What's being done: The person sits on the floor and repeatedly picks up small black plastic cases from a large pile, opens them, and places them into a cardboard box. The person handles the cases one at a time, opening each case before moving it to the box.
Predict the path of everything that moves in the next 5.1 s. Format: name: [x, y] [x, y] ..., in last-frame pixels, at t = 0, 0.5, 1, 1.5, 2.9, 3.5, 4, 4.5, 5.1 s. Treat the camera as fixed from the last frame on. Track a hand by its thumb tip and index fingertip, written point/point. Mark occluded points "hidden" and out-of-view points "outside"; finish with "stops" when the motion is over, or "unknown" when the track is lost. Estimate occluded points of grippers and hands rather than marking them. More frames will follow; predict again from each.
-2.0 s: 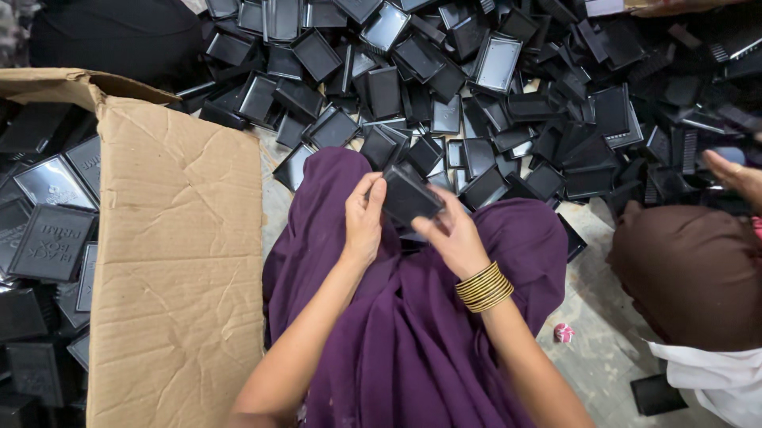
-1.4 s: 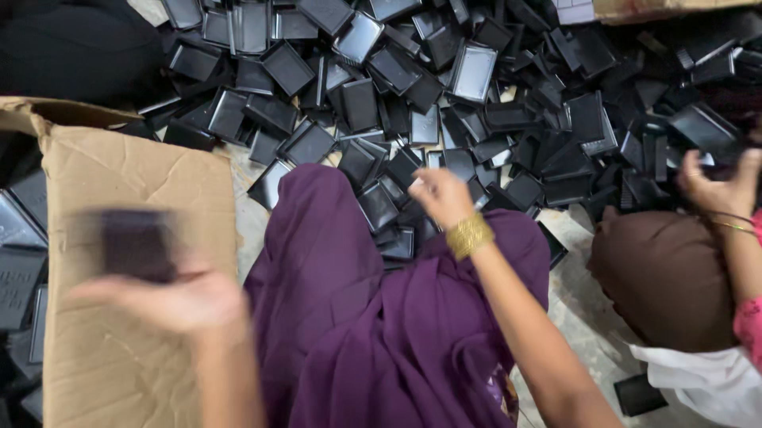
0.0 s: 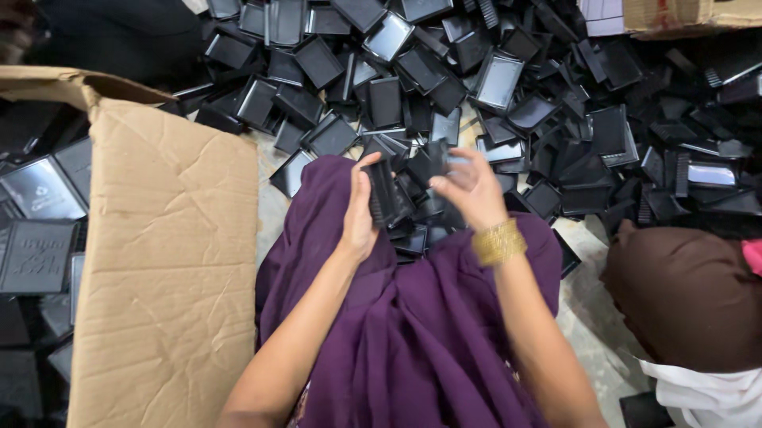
black plastic case lid: [383, 193] [384, 193] [398, 210] [97, 231] hidden hidden hidden hidden hidden
black plastic case tray: [438, 172] [393, 192] [403, 212] [103, 230] hidden hidden hidden hidden hidden
black plastic case tray: hidden hidden hidden hidden [504, 243] [459, 208] [430, 205] [432, 208] [418, 227]
black plastic case lid: hidden hidden hidden hidden [430, 122] [416, 188] [421, 204] [426, 205] [416, 224]
left hand: [358, 173]/[378, 157] [368, 178]/[385, 160] [387, 184]/[371, 203] [90, 254]/[132, 208] [438, 124]/[421, 127] [424, 200]/[410, 164] [410, 193]/[425, 162] [415, 194]/[414, 195] [413, 204]/[389, 213]
right hand: [436, 187]/[456, 157] [380, 220]/[399, 170] [397, 227]/[406, 198] [454, 187]/[455, 165] [491, 258]/[528, 221] [448, 229]/[470, 191] [422, 236]/[450, 180] [433, 237]/[453, 186] [427, 242]/[435, 218]

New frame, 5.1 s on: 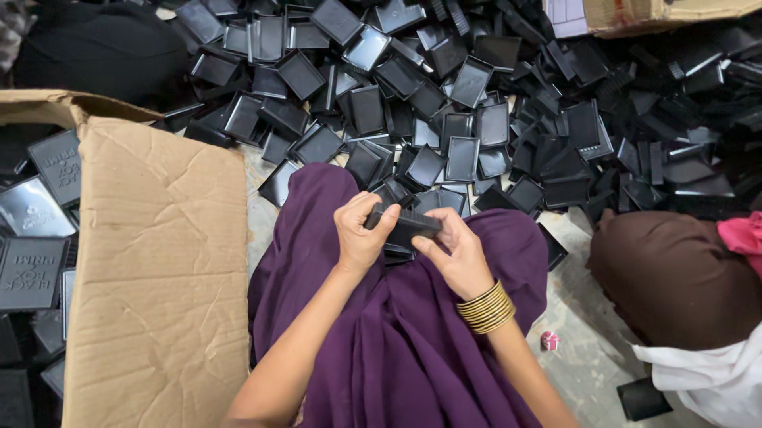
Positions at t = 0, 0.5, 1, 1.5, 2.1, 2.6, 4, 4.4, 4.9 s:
black plastic case tray: [405, 226] [79, 288] hidden hidden hidden hidden hidden hidden hidden
black plastic case lid: [402, 224] [79, 288] hidden hidden hidden hidden hidden hidden hidden
glossy black case lid: [367, 48] [367, 48] [367, 48] [370, 61] [414, 209] [414, 215] [412, 232] [401, 229] [105, 238]
black plastic case tray: hidden hidden hidden hidden [429, 208] [433, 223] [406, 233] [395, 231] [104, 238]
left hand: [398, 204]/[376, 214] [95, 309]/[62, 272] [362, 97]/[365, 81] [366, 83]/[359, 82] [401, 204]/[419, 193] [397, 201]/[426, 198] [387, 207]/[385, 212] [386, 210]/[383, 209] [121, 253]/[116, 245]
right hand: [415, 240]/[421, 217] [439, 244]/[438, 213] [485, 218]/[488, 217] [480, 214]/[484, 215] [423, 228]/[436, 190] [437, 222]/[451, 196] [401, 249]/[421, 195] [405, 249]/[414, 229] [446, 226]/[449, 209]

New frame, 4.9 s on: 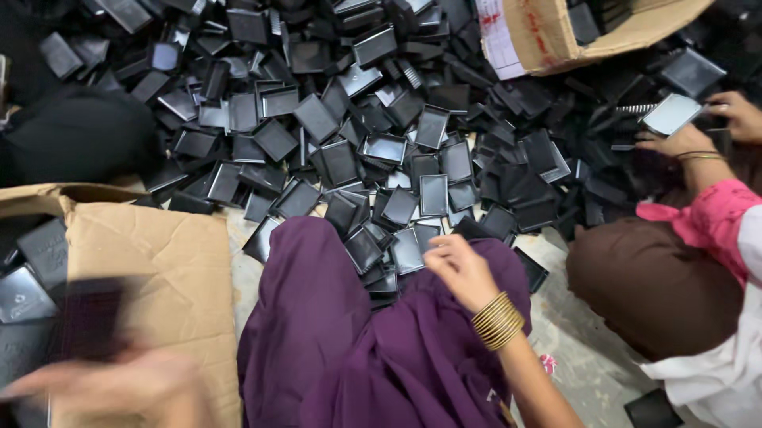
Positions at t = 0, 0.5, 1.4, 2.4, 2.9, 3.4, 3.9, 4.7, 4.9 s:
black ribbed plastic case: [448, 99] [448, 99] [447, 155] [411, 232] [410, 228] [407, 231] [404, 228] [33, 362] hidden
left hand: [106, 332]/[101, 324] [326, 258]/[308, 238] [341, 247]/[338, 241] [402, 235]/[388, 206] [396, 235]/[380, 206] [403, 239]/[385, 211] [397, 247]/[385, 201] outside/[63, 306] [207, 282]/[211, 258]
right hand: [427, 261]/[428, 244] [449, 126]/[476, 95] [449, 172]/[457, 142] [420, 245]/[426, 226] [433, 229]/[428, 219] [420, 248]/[430, 229] [416, 248]/[424, 228] [451, 192]/[471, 173] [477, 174]/[483, 164]

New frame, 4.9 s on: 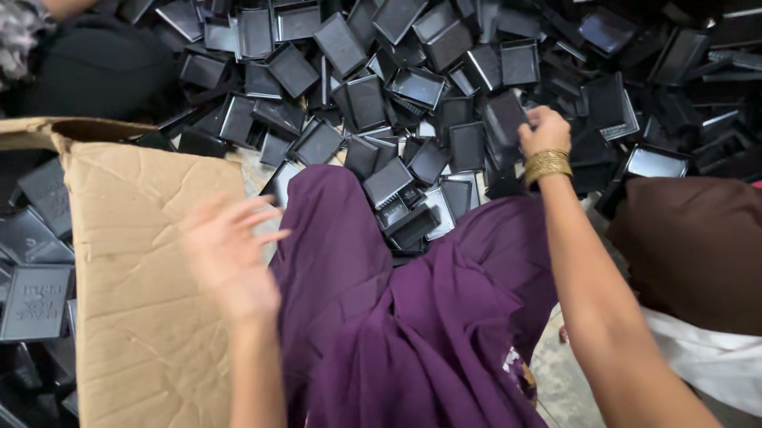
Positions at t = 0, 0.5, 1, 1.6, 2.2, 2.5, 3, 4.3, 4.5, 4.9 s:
black plastic case tray: [506, 119] [520, 216] [453, 194] [437, 210] [442, 217] [439, 219] [396, 243] hidden hidden hidden
black plastic case lid: [388, 182] [397, 170] [432, 207] [422, 210] [430, 218] [434, 218] [392, 239] hidden hidden hidden
black plastic case tray: hidden hidden hidden hidden hidden hidden hidden [511, 240] [513, 226] [435, 217]
black plastic case lid: hidden hidden hidden hidden hidden hidden hidden [416, 191] [409, 205] [413, 218]
left hand: [222, 236]/[225, 209] [405, 188]/[407, 154] [437, 212]/[429, 170] [431, 219]/[424, 175] [438, 238]/[432, 184] [430, 209]/[416, 205] [383, 217]/[369, 228] [421, 205]/[416, 195] [399, 198]/[408, 176] [380, 186]/[403, 162]
right hand: [522, 123]/[530, 111] [520, 247]/[538, 220] [455, 230]/[469, 179] [437, 248]/[453, 194] [433, 260]/[458, 196] [441, 253]/[463, 200] [413, 257]/[417, 244] [510, 266]/[531, 221] [503, 254]/[529, 209] [435, 246]/[457, 193]

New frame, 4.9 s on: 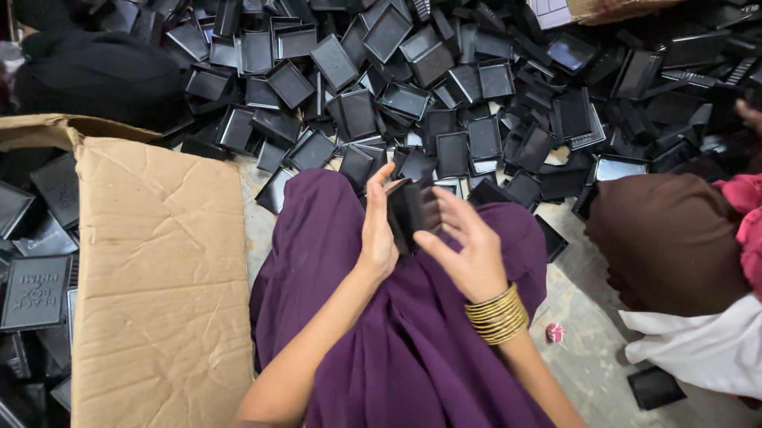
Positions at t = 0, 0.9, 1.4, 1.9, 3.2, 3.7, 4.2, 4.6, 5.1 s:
black plastic case tray: [421, 212] [418, 222] [119, 231] hidden hidden hidden hidden hidden hidden
black plastic case lid: [401, 216] [416, 219] [119, 231] hidden hidden hidden hidden hidden hidden
black plastic case lid: hidden hidden [421, 218] [376, 208] [389, 214] [386, 212] [394, 210] [396, 221] [28, 305]
black plastic case tray: hidden hidden hidden hidden [488, 202] [400, 208] [399, 210] [400, 224] [28, 305]
left hand: [370, 185]/[392, 165] [409, 203]/[395, 213] [116, 268]/[142, 215] [352, 186]/[364, 179] [366, 187]/[388, 171] [370, 189]/[389, 171] [373, 190]/[395, 172] [390, 199]/[373, 214] [54, 319]/[102, 253]
right hand: [422, 238]/[442, 189] [427, 239]/[434, 213] [415, 217]/[409, 196] [407, 231]/[403, 216] [472, 226]/[500, 196] [396, 234]/[416, 186] [387, 238]/[413, 185] [409, 240]/[412, 217] [407, 239]/[407, 221]

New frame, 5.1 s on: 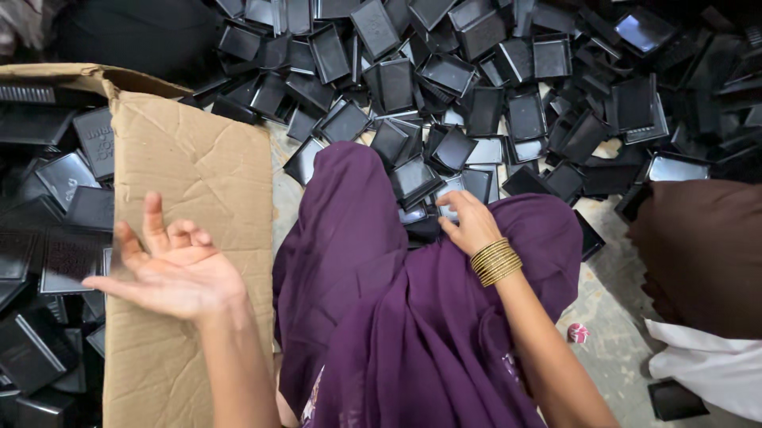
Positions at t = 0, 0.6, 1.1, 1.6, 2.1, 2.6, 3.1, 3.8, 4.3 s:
black plastic case lid: [450, 200] [437, 210] [377, 181] [403, 186] [406, 188] [402, 191] [412, 200] [408, 214] [316, 191]
black plastic case tray: [454, 150] [454, 150] [453, 149] [441, 169] [434, 174] [411, 191] [416, 200] [409, 218] [318, 192]
left hand: [90, 271]/[135, 211] [402, 174]/[387, 158] [348, 157]/[360, 139] [402, 168]/[403, 151] [388, 163]/[409, 149] [379, 164]/[402, 146] [393, 172]/[407, 149] [372, 166]/[384, 190] [278, 201]/[276, 208]
right hand: [434, 222]/[435, 204] [454, 204]/[452, 203] [442, 174]/[452, 157] [466, 190]/[469, 186] [423, 208]/[444, 168] [401, 222]/[422, 169] [412, 208]/[424, 161] [409, 233]/[416, 204] [428, 181]/[436, 158]

